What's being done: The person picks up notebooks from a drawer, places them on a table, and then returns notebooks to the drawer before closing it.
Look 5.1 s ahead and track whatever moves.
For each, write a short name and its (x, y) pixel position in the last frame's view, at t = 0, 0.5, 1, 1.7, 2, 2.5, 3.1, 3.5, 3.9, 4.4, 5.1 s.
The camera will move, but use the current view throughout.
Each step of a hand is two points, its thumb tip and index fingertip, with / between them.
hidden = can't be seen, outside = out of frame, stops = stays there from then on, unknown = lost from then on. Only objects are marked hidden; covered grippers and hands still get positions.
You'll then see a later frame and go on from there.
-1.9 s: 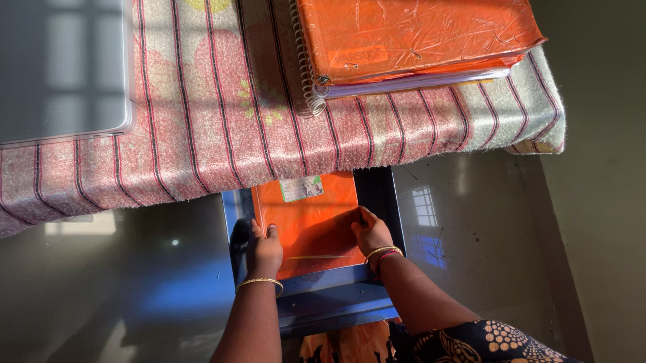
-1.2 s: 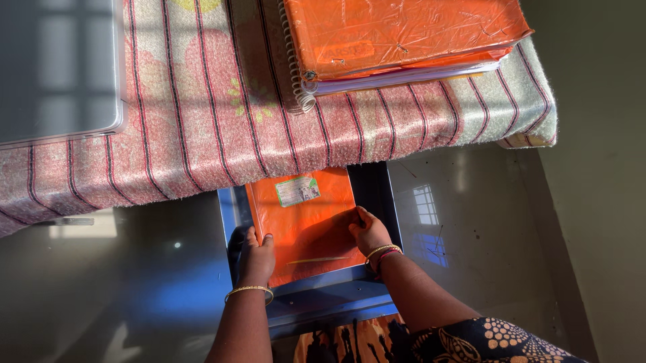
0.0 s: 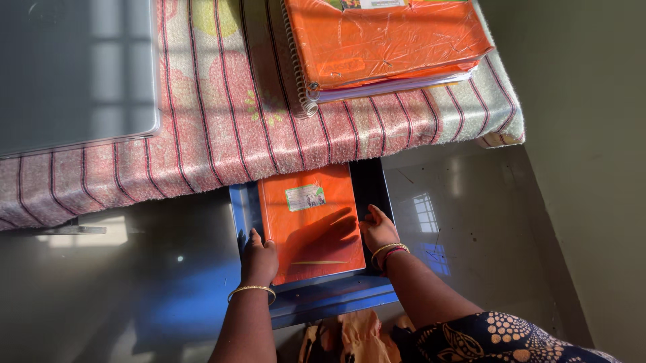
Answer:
English Eden textbook with torn orange cover: (384, 16) (384, 16) (384, 16) (384, 16) (384, 16) (384, 16) (384, 16) (384, 16) outside outside outside
left hand: (268, 239)/(251, 226) (264, 220)/(251, 202) (251, 202)/(249, 179) (356, 228)/(337, 174) (474, 223)/(451, 176) (502, 222)/(470, 179) (378, 94)/(368, 69) (322, 42)/(306, 19) (316, 46)/(291, 25) (312, 59)/(284, 38) (323, 66)/(290, 44)
right hand: (361, 223)/(371, 205) (378, 201)/(381, 184) (402, 207)/(391, 194) (550, 231)/(535, 218) outside outside (570, 114)/(556, 103) (527, 72)/(522, 56) (502, 62)/(496, 43) (452, 51)/(453, 36) (445, 56)/(446, 51)

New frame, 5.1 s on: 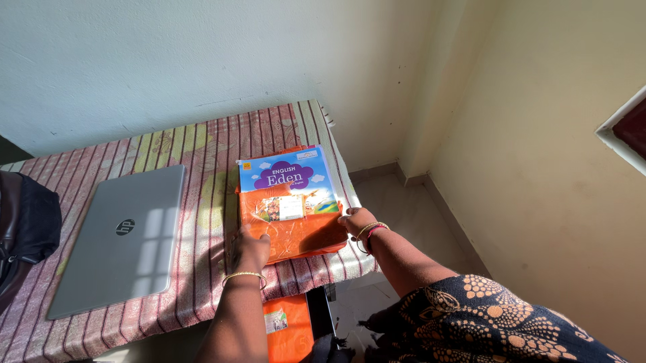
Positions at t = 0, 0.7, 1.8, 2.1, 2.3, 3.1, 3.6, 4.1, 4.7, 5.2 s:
left hand: (265, 236)/(248, 224) (305, 246)/(300, 229) (292, 231)/(286, 229) (291, 231)/(286, 235) (291, 232)/(285, 236) (289, 233)/(288, 234) (292, 234)/(289, 234) (293, 235)/(291, 233) (295, 238)/(293, 238) (308, 245)/(303, 234)
right hand: (340, 220)/(346, 213) (339, 224)/(341, 231) (315, 255)/(316, 250) (316, 267)/(314, 253) (318, 261)/(319, 259) (313, 262)/(318, 256) (332, 246)/(334, 245) (311, 251)/(313, 250) (319, 279)/(294, 258) (343, 245)/(333, 223)

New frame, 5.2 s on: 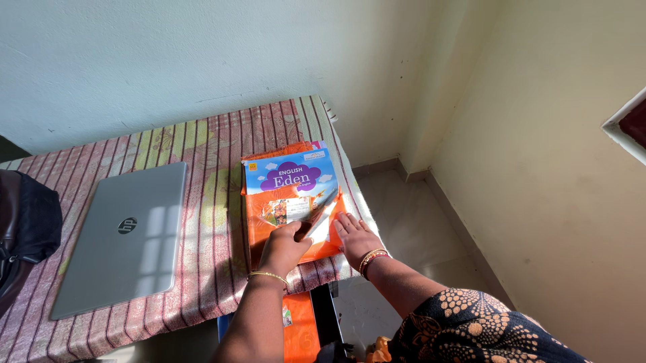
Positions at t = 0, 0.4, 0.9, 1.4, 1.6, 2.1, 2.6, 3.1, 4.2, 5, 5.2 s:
English Eden textbook with torn orange cover: (295, 205) (296, 205) (295, 204) (295, 204) (296, 204) (297, 204) (298, 204) (297, 204) (303, 229) (300, 245) (300, 250)
left hand: (311, 239)/(305, 228) (316, 250)/(310, 232) (316, 262)/(309, 228) (312, 247)/(310, 229) (311, 243)/(307, 226) (310, 243)/(307, 228) (313, 248)/(311, 229) (319, 250)/(310, 238) (261, 235)/(258, 238) (255, 243)/(254, 247) (252, 245)/(251, 250)
right hand: (345, 239)/(335, 217) (356, 245)/(357, 234) (343, 238)/(339, 232) (336, 241)/(332, 228) (337, 238)/(336, 232) (328, 242)/(332, 232) (339, 231)/(336, 232) (360, 209)/(343, 220) (345, 224)/(348, 234) (354, 241)/(360, 236) (356, 247)/(363, 241)

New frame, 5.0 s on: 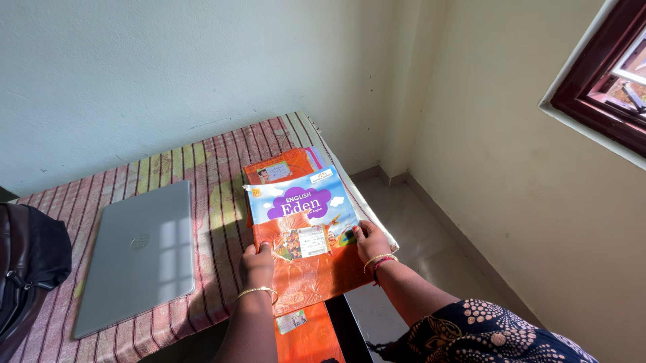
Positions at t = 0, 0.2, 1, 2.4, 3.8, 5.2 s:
English Eden textbook with torn orange cover: (307, 238) (308, 240) (401, 259) outside outside outside
left hand: (266, 241)/(265, 247) (264, 241)/(264, 248) (347, 251)/(345, 264) outside outside outside
right hand: (355, 227)/(359, 223) (357, 230)/(362, 226) (460, 252)/(458, 249) outside outside (357, 352)/(358, 354)

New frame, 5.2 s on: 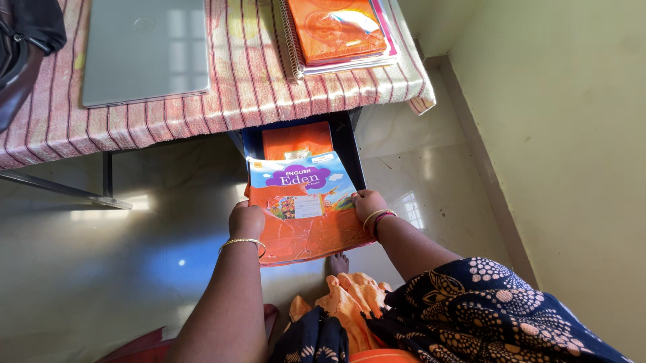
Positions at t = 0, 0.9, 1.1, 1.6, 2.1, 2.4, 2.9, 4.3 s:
English Eden textbook with torn orange cover: (305, 206) (308, 188) (308, 185) (301, 178) (300, 174) (302, 176) (301, 180) (306, 184)
left hand: (255, 206)/(258, 205) (267, 194)/(262, 192) (271, 197)/(263, 192) (270, 196)/(257, 188) (279, 191)/(263, 185) (281, 190)/(266, 186) (280, 194)/(269, 191) (287, 207)/(268, 203)
right hand: (353, 194)/(352, 198) (349, 176)/(351, 179) (348, 172)/(348, 175) (336, 172)/(337, 173) (331, 173)/(335, 168) (334, 177)/(338, 171) (333, 181)/(335, 176) (336, 185)/(340, 183)

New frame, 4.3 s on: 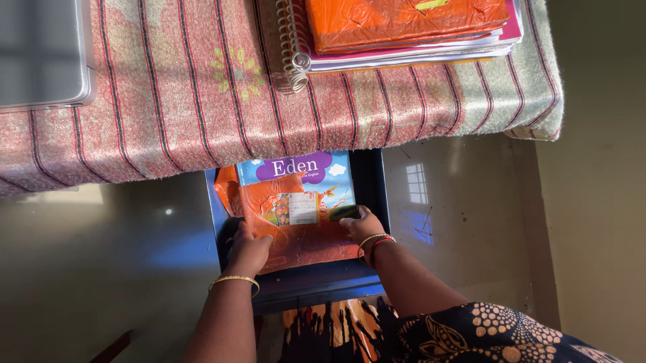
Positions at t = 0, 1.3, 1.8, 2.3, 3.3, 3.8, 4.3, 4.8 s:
left hand: (269, 237)/(245, 223) outside/(177, 331) outside outside (567, 46)/outside outside outside outside
right hand: (341, 220)/(347, 210) (429, 355)/(413, 334) outside outside outside (641, 66)/(629, 56) outside (439, 4)/outside

